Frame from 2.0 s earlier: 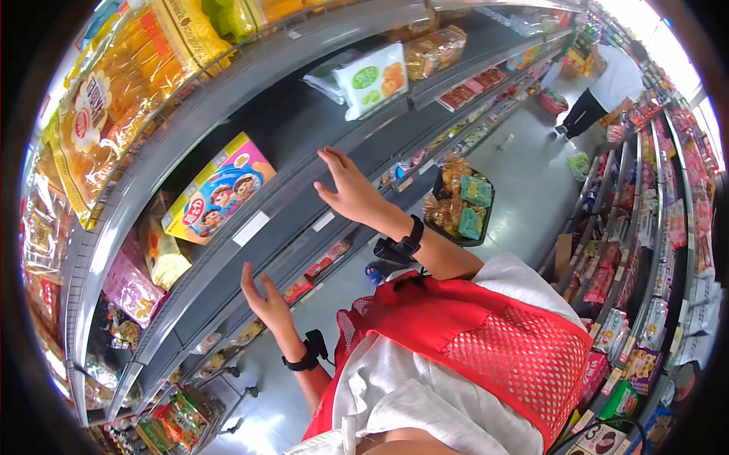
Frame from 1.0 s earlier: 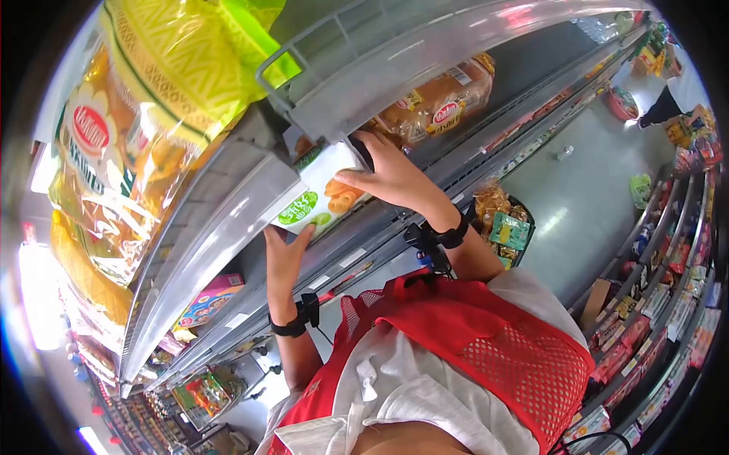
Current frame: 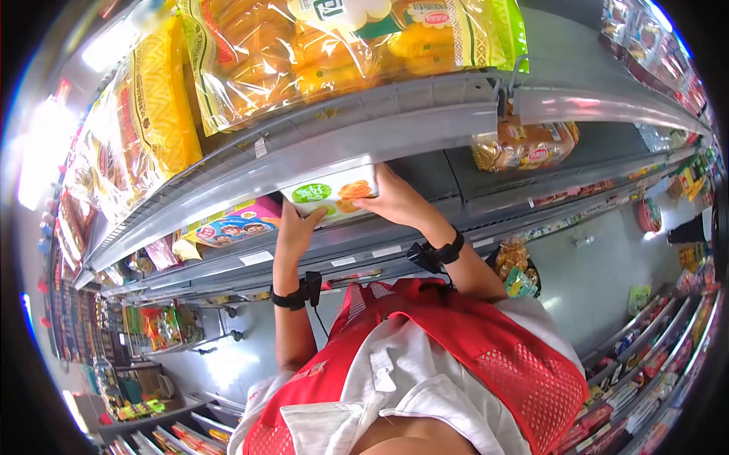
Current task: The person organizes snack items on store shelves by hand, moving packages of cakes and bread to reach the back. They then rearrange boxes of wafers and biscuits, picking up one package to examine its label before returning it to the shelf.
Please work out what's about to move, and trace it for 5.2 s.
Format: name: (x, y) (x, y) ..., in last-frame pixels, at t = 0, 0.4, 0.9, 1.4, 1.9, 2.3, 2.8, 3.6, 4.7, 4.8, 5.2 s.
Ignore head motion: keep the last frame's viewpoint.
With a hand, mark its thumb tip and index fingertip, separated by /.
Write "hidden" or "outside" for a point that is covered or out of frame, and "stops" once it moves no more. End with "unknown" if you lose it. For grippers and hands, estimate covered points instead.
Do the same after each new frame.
clear bread bag with red oval logo: (525, 147) (525, 147) (525, 147) (525, 147) (517, 142) (504, 140) stops
left hand: (325, 208)/(309, 193) (312, 228)/(280, 204) (311, 240)/(289, 227) (392, 238)/(387, 222) (491, 178)/(475, 139) (485, 146)/(457, 118) (502, 106)/(482, 89) (487, 121)/(461, 98) (504, 147)/(497, 118) (504, 183)/(513, 168) (410, 304)/(417, 305)
right hand: (356, 203)/(363, 156) (360, 204)/(382, 164) (402, 252)/(418, 227) (528, 198)/(548, 185) (567, 138)/(577, 134) (566, 134)/(570, 131) (547, 111)/(544, 99) (559, 93)/(554, 81) (605, 165)/(599, 159) (596, 219)/(591, 214) (551, 361)/(550, 356)

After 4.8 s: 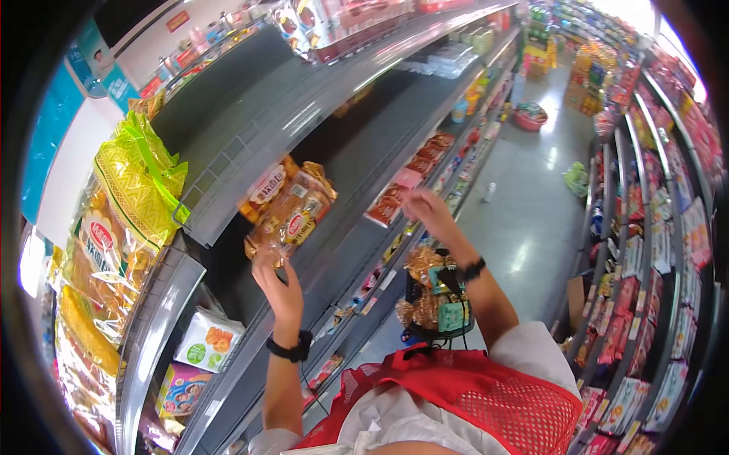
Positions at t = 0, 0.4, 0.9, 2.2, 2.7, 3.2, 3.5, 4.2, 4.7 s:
left hand: (284, 262)/(277, 249) (348, 373)/(354, 370) (383, 379)/(385, 381) (508, 291)/(507, 291) (510, 249)/(508, 249) (532, 207)/(526, 207) (557, 180)/(554, 182) (554, 152)/(552, 155) (552, 128)/(547, 128)
right hand: (409, 203)/(403, 202) (497, 332)/(494, 328) (556, 381)/(555, 375) (622, 334)/(621, 332) (644, 269)/(642, 269) (650, 230)/(648, 229) (649, 219)/(647, 219) (647, 176)/(647, 180) (643, 148)/(645, 152)

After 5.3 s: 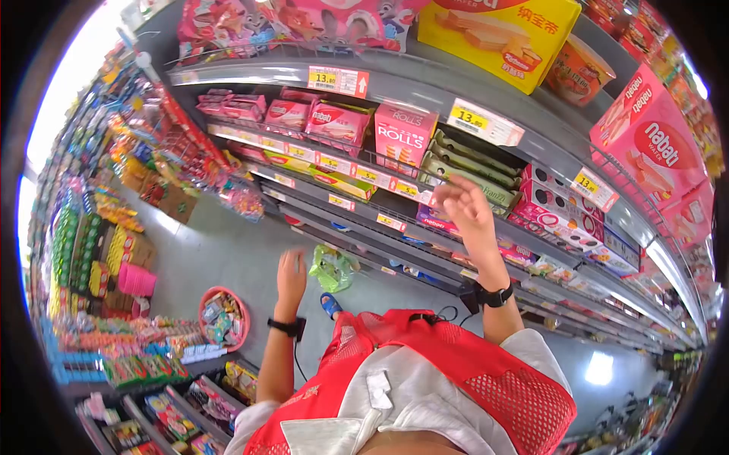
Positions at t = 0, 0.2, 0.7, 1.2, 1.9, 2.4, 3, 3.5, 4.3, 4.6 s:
pink Rolls wafer box: (402, 138) (402, 138) (415, 135) (397, 129) (384, 129) stops
left hand: (301, 259)/(302, 252) (341, 186)/(337, 161) (407, 125)/(400, 94) (385, 110)/(381, 88) (340, 86)/(342, 78) (352, 83)/(356, 81) (339, 92)/(345, 88) (332, 90)/(339, 84) (342, 149)/(346, 136) (424, 203)/(430, 175)
right hand: (446, 204)/(448, 178) (442, 164)/(453, 146) (444, 112)/(433, 104) (419, 104)/(411, 98) (425, 168)/(429, 158) (484, 289)/(476, 281) (489, 281)/(479, 274) (482, 278)/(474, 272) (488, 244)/(491, 234) (497, 216)/(513, 201)

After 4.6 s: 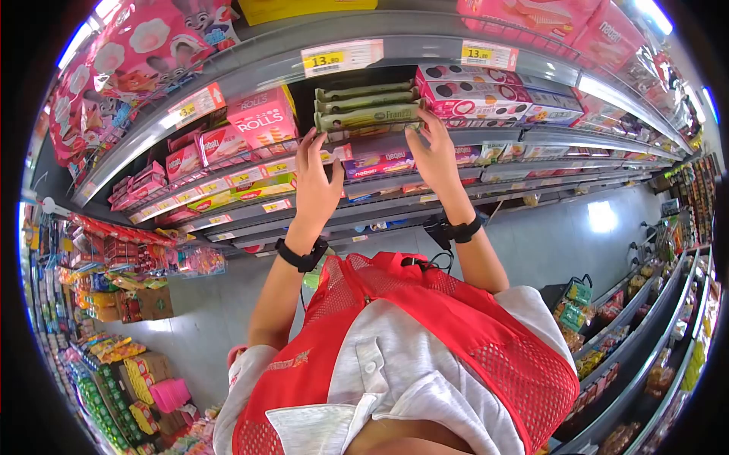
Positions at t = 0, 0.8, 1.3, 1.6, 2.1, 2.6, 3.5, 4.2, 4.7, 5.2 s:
olive green Franzzi biscuit pack: (369, 117) (365, 117) (366, 115) (363, 117) (357, 117) (355, 119) (359, 117) (359, 117) (361, 116) (355, 118)
left hand: (336, 161)/(325, 133) (338, 151)/(325, 119) (338, 146)/(324, 116) (337, 146)/(320, 115) (339, 156)/(322, 125) (332, 162)/(318, 128) (348, 139)/(325, 102) (355, 142)/(330, 98) (354, 142)/(329, 104) (355, 142)/(329, 104)
right hand: (410, 131)/(417, 110) (399, 134)/(412, 107) (407, 125)/(418, 103) (406, 122)/(414, 105) (395, 127)/(402, 106) (356, 103)/(358, 91) (335, 89)/(338, 83) (339, 89)/(331, 86) (358, 69)/(362, 62) (327, 81)/(328, 79)

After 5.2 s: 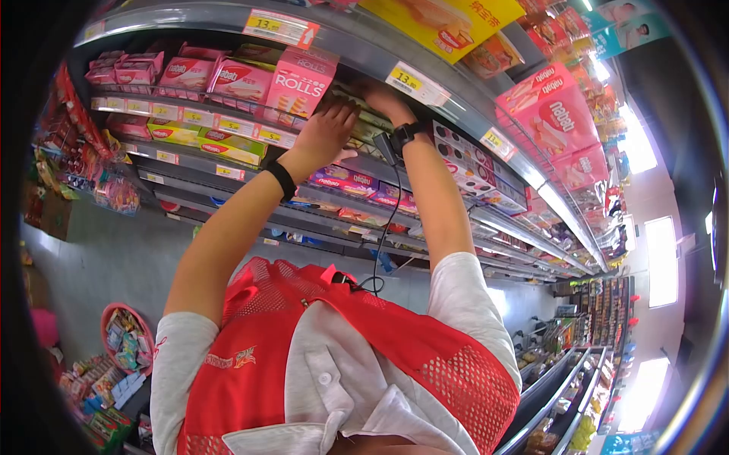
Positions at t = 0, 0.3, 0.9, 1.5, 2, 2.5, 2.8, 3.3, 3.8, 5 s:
olive green Franzzi biscuit pack: (362, 132) (361, 131) (365, 133) (376, 136) stops
left hand: (353, 152)/(355, 109) (357, 153)/(360, 107) (359, 151)/(369, 109) (359, 150)/(374, 108) (375, 169)/(376, 135) (404, 201)/(401, 178) (429, 179)/(417, 158) (436, 169)/(421, 159) (425, 167)/(410, 157) (447, 140)/(435, 130)
right hand: (352, 87)/(351, 86) (351, 90)/(349, 89) (375, 100)/(374, 94) (432, 239)/(430, 234) (445, 268)/(444, 262) (464, 247)/(466, 237) (483, 224)/(486, 208) (483, 216)/(483, 199) (482, 207)/(481, 194) (477, 185)/(477, 178)

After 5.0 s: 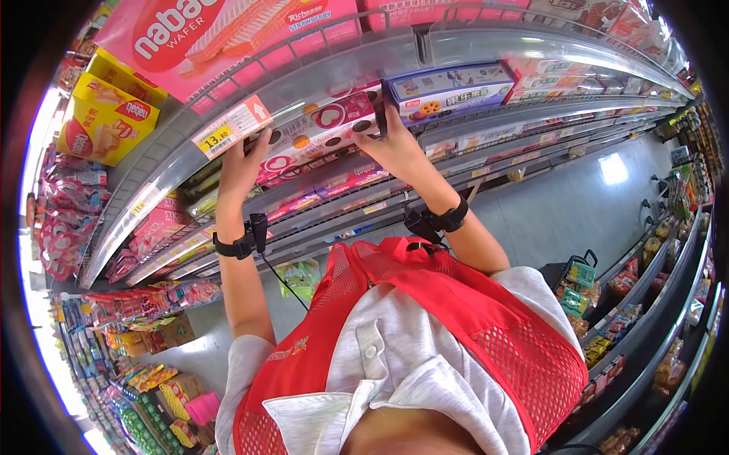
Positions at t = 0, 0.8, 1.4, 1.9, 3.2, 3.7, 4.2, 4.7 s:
pink and white cookie box: (318, 133) (314, 132) (311, 131) (319, 132) (293, 130) stops
purple and white cookie box: (451, 93) (451, 93) (451, 93) (451, 93) (460, 91) (446, 92) (432, 94) (439, 95)
left hand: (267, 131)/(261, 126) (262, 134)/(255, 127) (260, 150)/(244, 134) (277, 150)/(259, 130) (423, 113)/(415, 81) (416, 103)/(395, 69) (413, 107)/(388, 75) (410, 107)/(385, 76)
right hand: (353, 134)/(370, 111) (350, 130)/(371, 94) (344, 136)/(360, 93) (400, 129)/(405, 104) (502, 108)/(514, 88) (495, 79)/(507, 66) (479, 69)/(482, 59) (482, 71)/(482, 63)

